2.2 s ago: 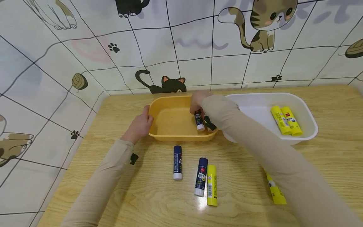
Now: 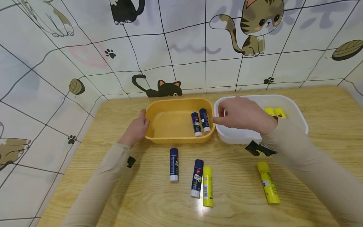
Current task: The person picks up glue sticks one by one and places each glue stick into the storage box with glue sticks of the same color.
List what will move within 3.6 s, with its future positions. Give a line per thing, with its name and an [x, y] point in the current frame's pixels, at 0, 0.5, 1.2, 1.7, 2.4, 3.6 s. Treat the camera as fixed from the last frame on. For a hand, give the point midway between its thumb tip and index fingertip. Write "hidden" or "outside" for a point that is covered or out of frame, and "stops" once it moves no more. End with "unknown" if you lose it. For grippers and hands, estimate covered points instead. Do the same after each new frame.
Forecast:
yellow glue stick: [268, 183] [268, 183] [268, 183] [268, 183] [264, 185] [277, 161]
right hand: [220, 122] [234, 136] [258, 160] [270, 173] [261, 178] [273, 154]

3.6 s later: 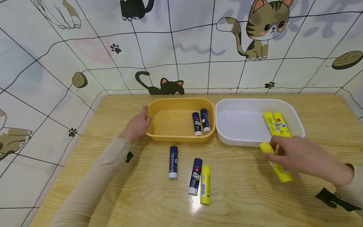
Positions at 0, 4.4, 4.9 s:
yellow glue stick: [276, 162] [263, 125] [263, 125]

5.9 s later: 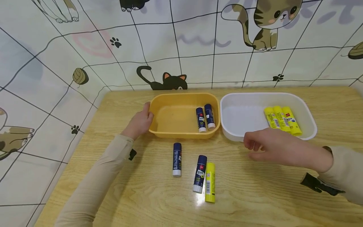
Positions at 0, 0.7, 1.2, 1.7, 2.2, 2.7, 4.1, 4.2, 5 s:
yellow glue stick: [210, 182] [210, 182] [210, 182] [209, 187] [211, 189] [220, 187] [253, 155] [254, 153] [257, 124]
right hand: [249, 154] [232, 174] [218, 180] [209, 183] [212, 189] [220, 189] [255, 155] [256, 153] [261, 125]

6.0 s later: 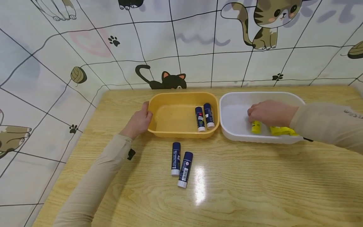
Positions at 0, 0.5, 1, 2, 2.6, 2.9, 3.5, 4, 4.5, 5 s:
yellow glue stick: [256, 123] [262, 125] [262, 120] stops
right hand: [258, 123] [263, 123] [260, 117] [235, 144] [210, 164] [198, 172] [184, 172] [178, 171] [180, 171] [183, 167]

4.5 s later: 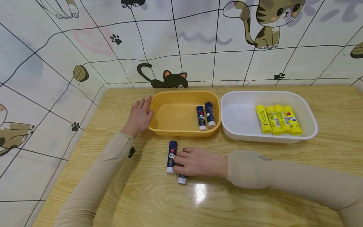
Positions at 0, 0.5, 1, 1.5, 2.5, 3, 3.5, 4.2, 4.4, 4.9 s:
blue glue stick: [183, 167] [185, 162] [190, 150] [193, 136] [196, 117] [196, 123] [195, 116] stops
right hand: [181, 170] [184, 165] [191, 152] [195, 138] [200, 116] [197, 121] [195, 120] [185, 117] [181, 120] [177, 131]

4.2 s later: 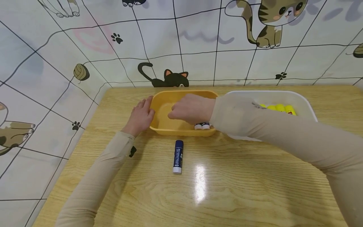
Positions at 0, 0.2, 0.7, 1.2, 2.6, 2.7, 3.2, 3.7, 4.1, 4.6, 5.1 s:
blue glue stick: [178, 156] [178, 156] [178, 156] [178, 156] [176, 157] [175, 156] [175, 156] [176, 153] [180, 146] [182, 134] [186, 116]
right hand: [186, 117] [182, 119] [178, 130] [179, 144] [174, 164] [174, 163] [173, 164] [174, 161] [180, 153] [184, 142] [190, 125]

